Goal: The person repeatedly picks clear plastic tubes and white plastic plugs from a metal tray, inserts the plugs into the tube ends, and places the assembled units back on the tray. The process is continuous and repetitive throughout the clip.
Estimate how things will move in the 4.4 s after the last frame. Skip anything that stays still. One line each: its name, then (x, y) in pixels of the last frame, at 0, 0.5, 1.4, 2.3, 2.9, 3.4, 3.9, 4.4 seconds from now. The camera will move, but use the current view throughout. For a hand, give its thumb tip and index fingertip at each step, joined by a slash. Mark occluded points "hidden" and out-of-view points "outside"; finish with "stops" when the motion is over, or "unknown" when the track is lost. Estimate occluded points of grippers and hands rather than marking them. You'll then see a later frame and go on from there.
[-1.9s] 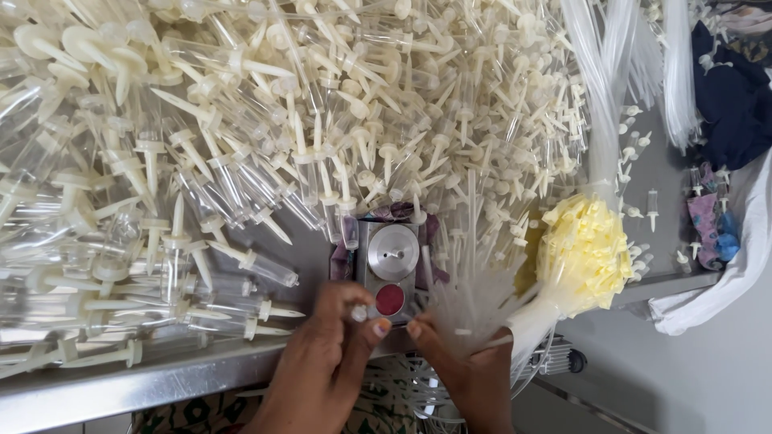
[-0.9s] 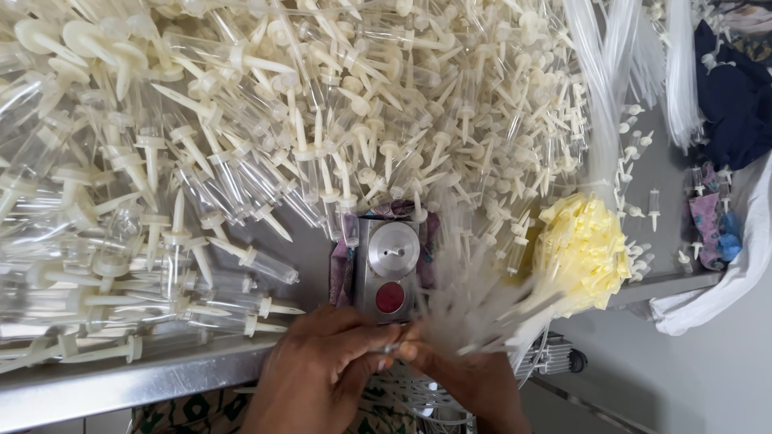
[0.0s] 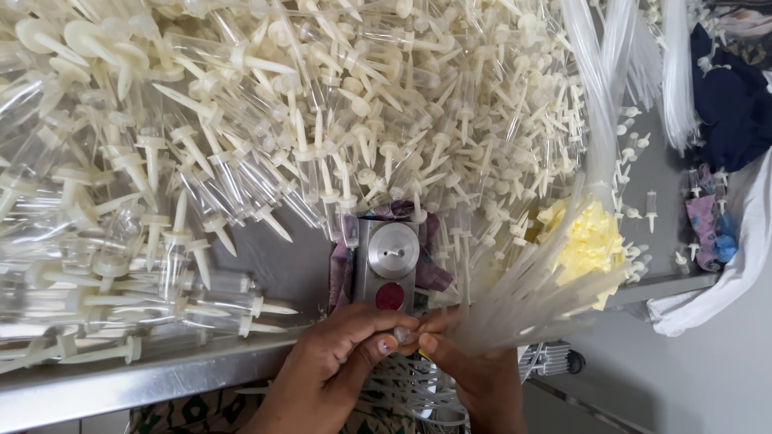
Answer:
bundle of clear plastic tubes: (507, 307) (461, 333) (506, 304) (422, 328) (451, 279) (493, 305) (463, 317) (438, 296)
clear chamber with white spike: (349, 217) (349, 217) (407, 335) hidden hidden hidden hidden hidden
clear chamber with white spike: hidden hidden hidden hidden (363, 285) (389, 335) hidden hidden
left hand: (391, 345)/(407, 326) (387, 358)/(388, 350) (396, 342)/(412, 321) (280, 276)/(299, 253) (344, 301)/(366, 266) (369, 345)/(395, 319) (404, 352)/(407, 348) (297, 275)/(323, 239)
right hand: (427, 338)/(430, 326) (406, 356)/(409, 337) (430, 337)/(435, 324) (406, 340)/(420, 320) (411, 317)/(416, 299) (414, 335)/(413, 327) (401, 367)/(426, 289) (410, 326)/(413, 299)

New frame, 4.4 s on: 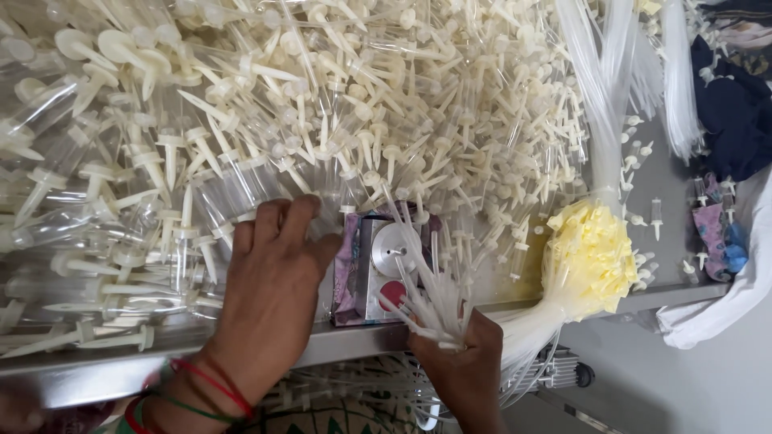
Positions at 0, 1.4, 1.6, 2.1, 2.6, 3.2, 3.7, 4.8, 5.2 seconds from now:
bundle of clear plastic tubes: (440, 301) (474, 315) (459, 297) (505, 305) (483, 305) (484, 281) (451, 329) (505, 297) (504, 304)
clear chamber with white spike: (312, 213) (312, 213) (340, 249) (404, 329) hidden hidden hidden hidden hidden
clear chamber with white spike: hidden hidden hidden hidden hidden hidden hidden (383, 318) (405, 336)
left hand: (306, 278)/(330, 245) (404, 343)/(411, 332) (323, 303)/(356, 263) (391, 338)/(412, 321) (354, 389)/(348, 359) (316, 233)/(318, 165) (407, 348)/(411, 339) (379, 330)/(390, 303) (387, 341)/(406, 321)
right hand: (413, 330)/(416, 304) (408, 353)/(434, 294) (418, 328)/(431, 312) (428, 337)/(426, 333) (420, 339)/(424, 317) (427, 319)/(432, 308) (413, 344)/(430, 308) (428, 328)/(431, 318) (427, 338)/(427, 334)

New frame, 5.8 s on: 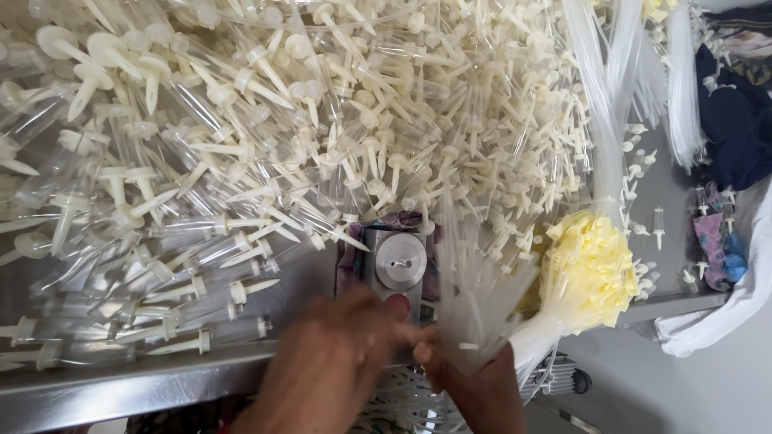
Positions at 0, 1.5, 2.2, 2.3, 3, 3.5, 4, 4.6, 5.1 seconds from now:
bundle of clear plastic tubes: (476, 316) (449, 379) (483, 308) (478, 306) (513, 325) (540, 329) (504, 330) (520, 324) (500, 344)
clear chamber with white spike: hidden hidden hidden hidden (390, 312) (424, 355) hidden hidden hidden
clear chamber with white spike: hidden hidden hidden hidden hidden (295, 267) (295, 267) (402, 329) (408, 361)
left hand: (389, 348)/(402, 335) (254, 355)/(327, 343) (193, 194)/(215, 170) (216, 196)/(234, 176) (378, 342)/(389, 297) (399, 373)/(421, 338) (377, 349)/(379, 335) (392, 338)/(403, 311) (396, 371)/(417, 348)
right hand: (423, 350)/(424, 339) (415, 364)/(419, 347) (426, 340)/(433, 335) (425, 338)/(428, 336) (441, 350)/(447, 340) (452, 355)/(447, 346) (434, 354)/(441, 337) (446, 344)/(445, 334) (427, 358)/(429, 345)

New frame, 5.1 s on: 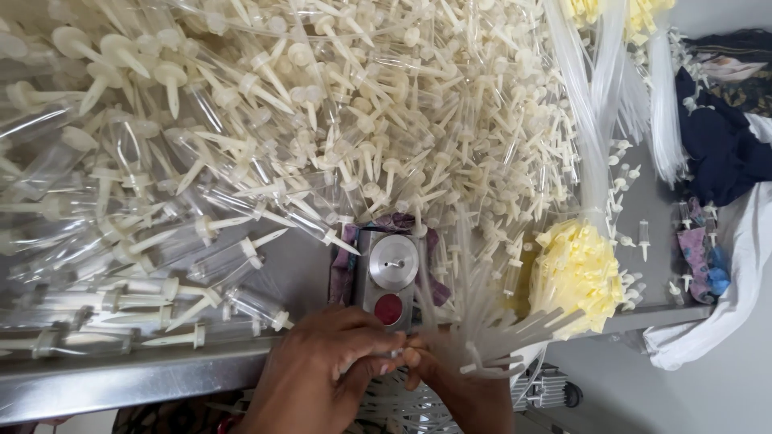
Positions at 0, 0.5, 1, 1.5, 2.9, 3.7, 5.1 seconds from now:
bundle of clear plastic tubes: (485, 340) (515, 319) (511, 305) (463, 307) (494, 333) (482, 326) (510, 325)
clear chamber with white spike: (263, 310) (263, 310) hidden hidden (404, 347) (396, 358) hidden
clear chamber with white spike: hidden hidden hidden hidden (302, 278) (302, 278) (407, 346)
left hand: (381, 364)/(402, 341) (240, 317)/(225, 274) (299, 290)/(319, 272) (326, 286)/(331, 244) (376, 357)/(406, 328) (391, 367)/(409, 341) (400, 352)/(416, 339)
right hand: (413, 355)/(416, 343) (466, 343)/(465, 335) (451, 329)/(451, 325) (430, 337)/(434, 323) (425, 353)/(425, 348) (419, 358)/(420, 348) (434, 350)/(427, 345)

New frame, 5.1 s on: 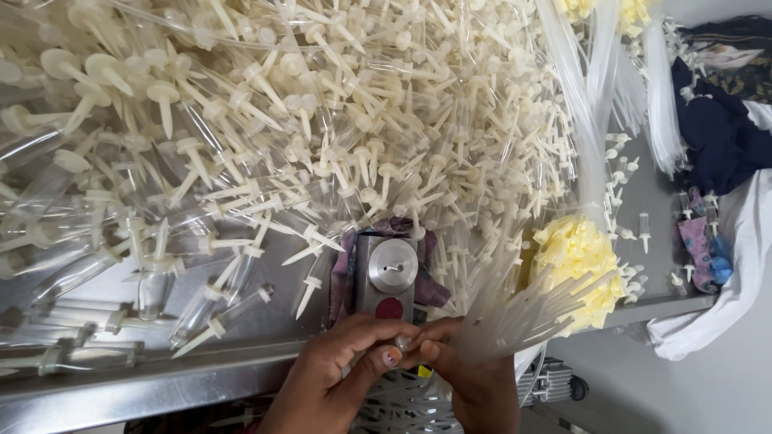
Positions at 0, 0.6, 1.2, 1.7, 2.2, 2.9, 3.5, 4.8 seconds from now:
bundle of clear plastic tubes: (504, 319) (439, 353) (420, 311) (494, 319) (448, 321) (482, 314) (504, 318) (476, 327)
clear chamber with white spike: (315, 277) (315, 277) (332, 270) (404, 345) (387, 299) hidden hidden hidden
clear chamber with white spike: hidden hidden hidden (307, 270) (307, 270) (307, 270) (407, 342) hidden
left hand: (394, 348)/(411, 335) (402, 372)/(407, 359) (323, 299)/(331, 239) (391, 348)/(409, 331) (389, 315)/(393, 289) (359, 330)/(389, 313) (401, 346)/(414, 330) (388, 347)/(383, 341)
right hand: (429, 345)/(423, 341) (396, 382)/(415, 333) (411, 339)/(420, 315) (427, 346)/(426, 335) (410, 358)/(406, 353) (425, 340)/(429, 339) (431, 341)/(430, 333) (414, 348)/(425, 338)

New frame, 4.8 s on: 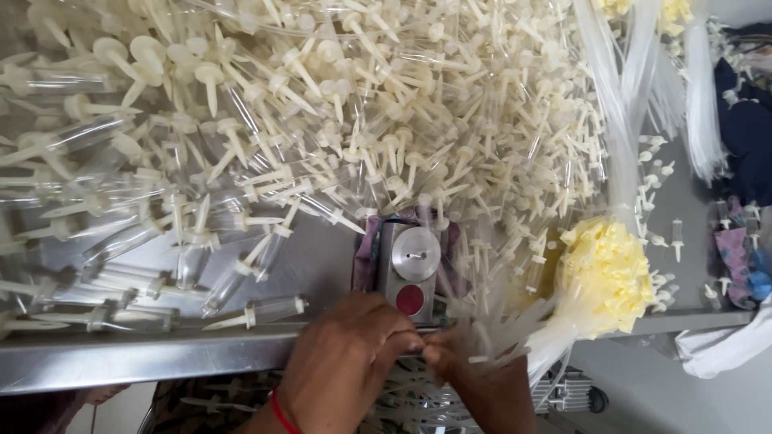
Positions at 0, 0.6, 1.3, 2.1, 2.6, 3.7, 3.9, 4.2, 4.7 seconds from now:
bundle of clear plastic tubes: (495, 332) (496, 314) (466, 316) (519, 327) (506, 336) (487, 307) (443, 318) (523, 328) (511, 336)
clear chamber with white spike: (263, 312) (355, 312) (371, 298) (435, 343) (412, 347) hidden hidden hidden hidden
clear chamber with white spike: hidden hidden hidden (309, 254) (309, 254) (395, 296) (397, 297) (423, 330) (425, 344)
left hand: (407, 345)/(403, 339) (358, 298)/(361, 281) (367, 295)/(380, 270) (417, 352)/(435, 333) (411, 361)/(424, 341) (390, 315)/(397, 281) (390, 313)/(393, 283) (417, 341)/(428, 324) (399, 355)/(424, 330)
right hand: (432, 349)/(442, 340) (443, 327)/(448, 318) (437, 339)/(447, 318) (448, 345)/(448, 338) (439, 350)/(442, 340) (442, 332)/(445, 328) (430, 340)/(433, 318) (456, 343)/(461, 334) (447, 349)/(449, 340)

